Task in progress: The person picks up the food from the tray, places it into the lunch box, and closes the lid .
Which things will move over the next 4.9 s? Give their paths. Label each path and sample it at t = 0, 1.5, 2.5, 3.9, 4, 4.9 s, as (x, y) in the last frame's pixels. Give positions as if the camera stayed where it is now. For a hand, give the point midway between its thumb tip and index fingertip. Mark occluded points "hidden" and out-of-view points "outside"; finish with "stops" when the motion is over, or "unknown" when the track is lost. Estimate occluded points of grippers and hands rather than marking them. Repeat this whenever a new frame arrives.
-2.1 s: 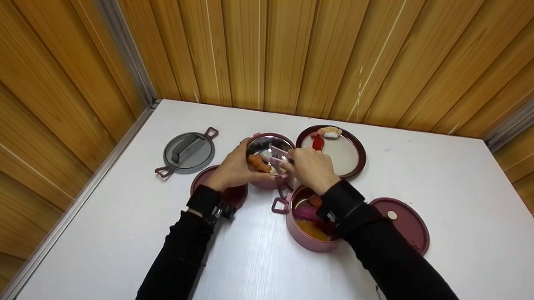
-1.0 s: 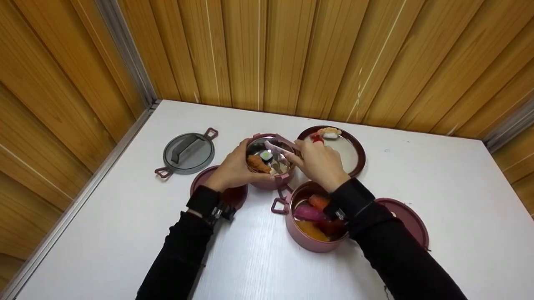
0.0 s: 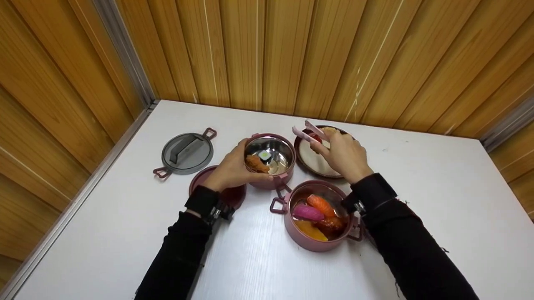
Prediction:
pink kitchen tongs: (315, 137) (331, 142) (342, 148) (338, 155) stops
red-topped sushi piece: (315, 139) (315, 139) (315, 139) (321, 150) stops
right hand: (320, 142) (340, 154) (350, 160) (346, 164) stops

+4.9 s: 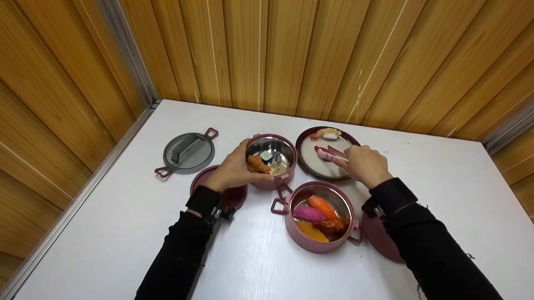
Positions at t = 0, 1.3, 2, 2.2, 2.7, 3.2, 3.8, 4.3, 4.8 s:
pink kitchen tongs: (336, 156) (327, 145) (300, 149) (290, 153) (286, 155) (285, 155) (283, 155) (294, 145) (319, 137)
red-topped sushi piece: (322, 151) (312, 139) (283, 144) (274, 148) (276, 152) stops
right hand: (344, 164) (334, 155) (307, 158) (299, 162) (298, 166) (296, 166) (294, 164) (302, 151) (325, 139)

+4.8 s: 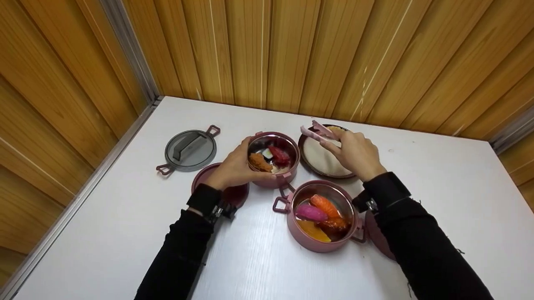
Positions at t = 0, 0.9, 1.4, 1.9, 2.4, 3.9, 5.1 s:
pink kitchen tongs: (322, 135) (347, 133) (347, 137) (350, 129) (347, 136) (350, 139) (350, 145)
right hand: (328, 138) (352, 141) (352, 145) (355, 132) (353, 144) (356, 144) (360, 154)

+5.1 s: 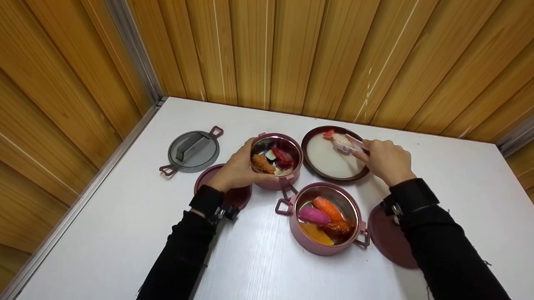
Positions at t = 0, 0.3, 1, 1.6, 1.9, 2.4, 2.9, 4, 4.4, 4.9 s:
pink kitchen tongs: (354, 147) (354, 148) (355, 148) (355, 148) (354, 152) (353, 150) (353, 145) (322, 143) (302, 154) (298, 159)
shrimp sushi piece: (339, 139) (339, 140) (339, 140) (338, 143) (339, 145) (339, 144) (338, 143) (302, 138) (286, 152) (283, 156)
right hand: (363, 156) (364, 159) (366, 159) (366, 161) (364, 163) (364, 163) (361, 156) (328, 147) (311, 158) (306, 168)

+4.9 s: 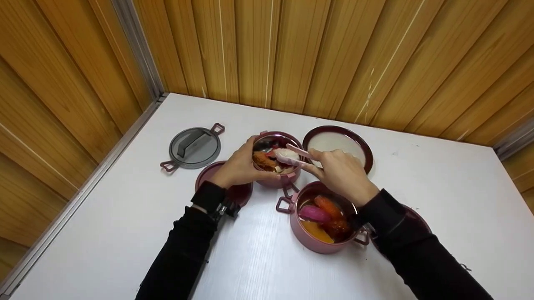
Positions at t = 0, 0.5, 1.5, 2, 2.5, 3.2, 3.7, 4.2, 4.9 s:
pink kitchen tongs: (300, 157) (299, 159) (298, 161) (303, 156) (298, 163) (298, 164) (305, 157) (325, 148) (386, 145)
right hand: (308, 166) (308, 170) (310, 166) (311, 167) (308, 175) (304, 173) (314, 165) (333, 155) (396, 150)

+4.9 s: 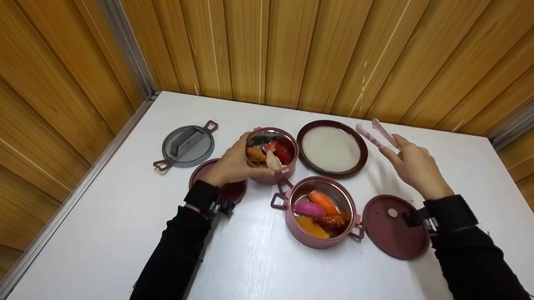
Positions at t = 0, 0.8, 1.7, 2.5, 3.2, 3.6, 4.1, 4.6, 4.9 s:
pink kitchen tongs: (380, 138) (419, 162) (422, 167) (419, 168) (422, 173) stops
maroon round lid with white valve: (395, 227) (395, 227) (395, 227) (395, 227) (395, 227) (395, 227) (395, 227) (488, 257) (495, 253)
right hand: (390, 143) (432, 164) (433, 176) (429, 181) (438, 186) (431, 208) (424, 218) (422, 218) (424, 212)

